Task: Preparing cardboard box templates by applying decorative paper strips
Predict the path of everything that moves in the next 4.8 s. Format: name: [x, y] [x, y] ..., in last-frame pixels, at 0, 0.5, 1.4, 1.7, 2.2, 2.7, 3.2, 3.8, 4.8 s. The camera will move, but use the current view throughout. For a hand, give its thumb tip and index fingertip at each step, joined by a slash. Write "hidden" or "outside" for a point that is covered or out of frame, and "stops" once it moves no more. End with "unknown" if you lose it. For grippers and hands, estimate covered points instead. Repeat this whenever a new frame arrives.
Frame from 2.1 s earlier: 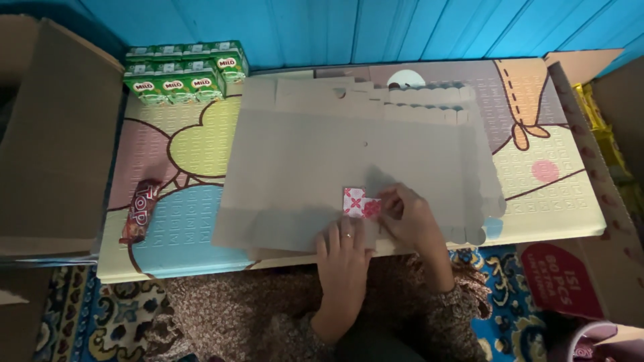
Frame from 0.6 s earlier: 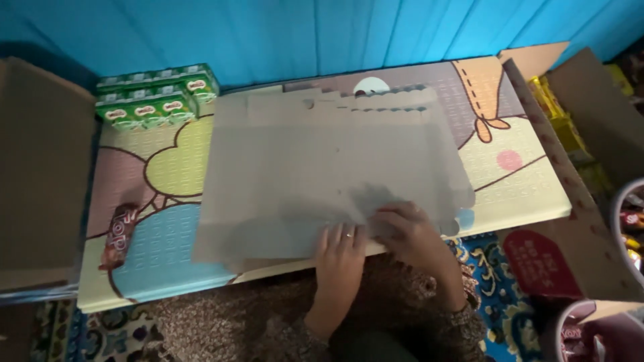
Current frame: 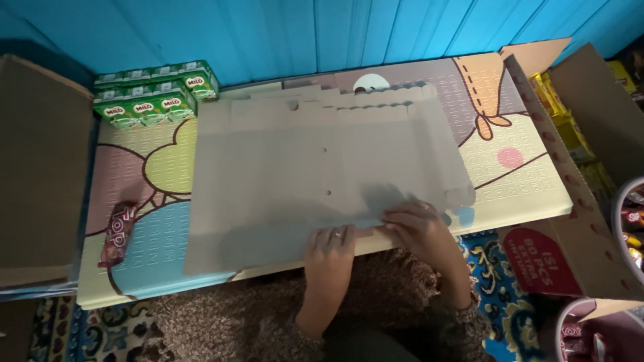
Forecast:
left hand: [347, 236]/[347, 226] [366, 220]/[356, 215] [377, 235]/[374, 212] [381, 237]/[376, 212] [379, 238]/[372, 212] [377, 238]/[370, 215] [374, 238]/[369, 215] [369, 236]/[376, 210] [385, 232]/[382, 212]
right hand: [389, 229]/[387, 219] [384, 212]/[386, 211] [381, 225]/[383, 205] [384, 227]/[383, 212] [384, 227]/[382, 213] [394, 226]/[391, 216] [398, 221]/[397, 211] [409, 222]/[406, 211] [386, 225]/[390, 210]

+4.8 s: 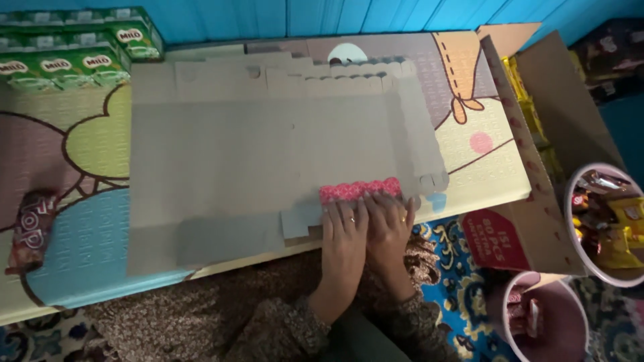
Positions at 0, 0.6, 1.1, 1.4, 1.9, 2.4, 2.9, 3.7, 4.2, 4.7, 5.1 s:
left hand: [356, 221]/[354, 200] [355, 220]/[347, 196] [353, 219]/[345, 199] [349, 223]/[348, 198] [355, 225]/[356, 195] [381, 210]/[389, 193] [380, 214]/[384, 203] [379, 216]/[380, 199] [379, 216]/[380, 198] [376, 212]/[381, 198] [272, 229]/[262, 204]
right hand: [358, 213]/[362, 197] [377, 210]/[376, 197] [374, 209]/[377, 197] [371, 216]/[375, 199] [400, 217]/[418, 193] [412, 204]/[410, 190] [407, 194]/[416, 186] [407, 193]/[412, 182] [412, 193]/[409, 189] [412, 200]/[411, 194] [410, 215]/[411, 197]

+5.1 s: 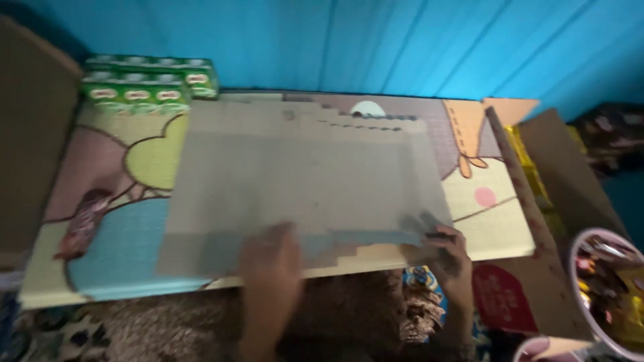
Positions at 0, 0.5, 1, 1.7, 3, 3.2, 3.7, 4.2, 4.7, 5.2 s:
grey cardboard box template with pink patterned underside: [299, 183] [306, 184] [331, 179] [328, 171] [343, 168] stops
left hand: [295, 251]/[291, 226] [182, 263]/[164, 251] [231, 264]/[203, 226] [215, 204]/[212, 170] [243, 130]/[243, 116] [243, 130]/[241, 115] [243, 132]/[244, 122] [228, 137]/[245, 133] [241, 135]/[252, 135] [245, 137]/[256, 136]
right hand: [421, 262]/[423, 243] [429, 242]/[430, 235] [454, 226]/[456, 216] [434, 218]/[435, 210] [269, 126]/[263, 112] [267, 127]/[270, 110] [268, 131]/[270, 124] [274, 131]/[262, 130] stops

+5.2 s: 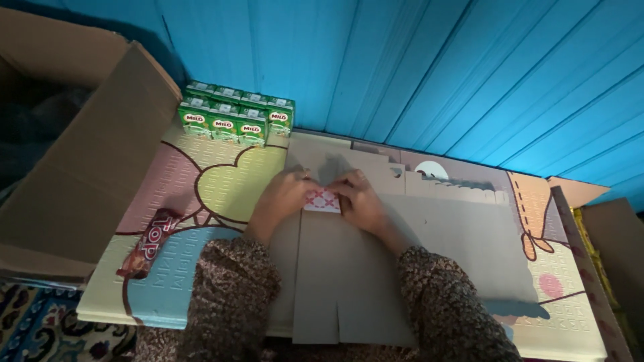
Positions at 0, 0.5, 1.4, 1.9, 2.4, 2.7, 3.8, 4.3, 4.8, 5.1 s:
grey cardboard box template with pink patterned underside: [409, 248] [408, 248] [407, 248] [408, 247] [409, 251] [409, 251] [392, 239] stops
left hand: [309, 193]/[320, 193] [311, 193]/[320, 191] [302, 196]/[321, 177] [300, 201]/[323, 181] [300, 202]/[324, 186] [319, 188]/[312, 185] [311, 180]/[318, 159] [318, 180]/[319, 170] [317, 181]/[318, 165] [316, 180]/[320, 161]
right hand: [340, 191]/[328, 192] [340, 193]/[331, 193] [339, 197]/[331, 183] [339, 198]/[329, 191] [339, 199]/[329, 195] [345, 195]/[340, 183] [389, 178]/[387, 157] [386, 179]/[390, 162] [384, 180]/[380, 161] [384, 169]/[386, 159]

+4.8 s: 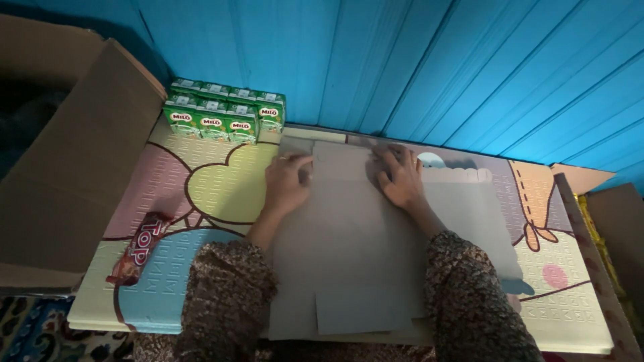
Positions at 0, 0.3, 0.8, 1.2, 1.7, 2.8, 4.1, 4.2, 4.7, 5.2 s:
left hand: [311, 176]/[312, 160] [311, 176]/[314, 156] [315, 174]/[315, 165] [316, 175]/[320, 165] [316, 177]/[318, 168] [330, 192]/[325, 181] [334, 206]/[344, 187] [334, 206]/[345, 188] [339, 206]/[351, 184] [333, 199]/[337, 186]
right hand: [380, 174]/[375, 154] [380, 163]/[382, 152] [378, 165]/[385, 155] [381, 171]/[387, 153] [387, 174]/[386, 160] [367, 193]/[367, 181] [367, 207]/[358, 188] [366, 207]/[357, 188] [368, 206]/[356, 188] [370, 202]/[365, 188]

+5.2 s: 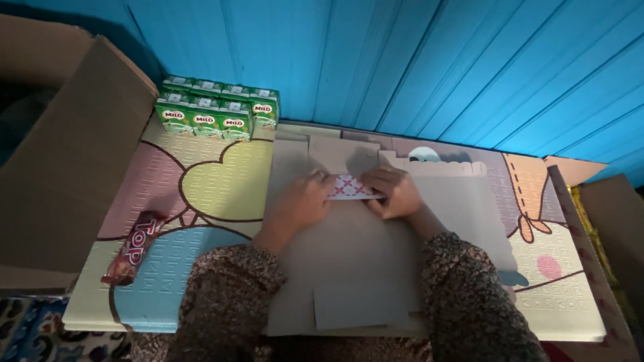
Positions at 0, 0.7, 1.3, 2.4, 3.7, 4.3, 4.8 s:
left hand: [329, 195]/[332, 182] [327, 192]/[327, 177] [335, 198]/[339, 180] [332, 191]/[337, 177] [369, 187]/[387, 177] [392, 198]/[384, 178] [382, 204]/[382, 194]
right hand: [366, 197]/[361, 183] [366, 194]/[364, 181] [364, 198]/[357, 182] [394, 188]/[394, 156] [403, 191]/[414, 174] [400, 192]/[406, 181] [402, 201]/[400, 190]

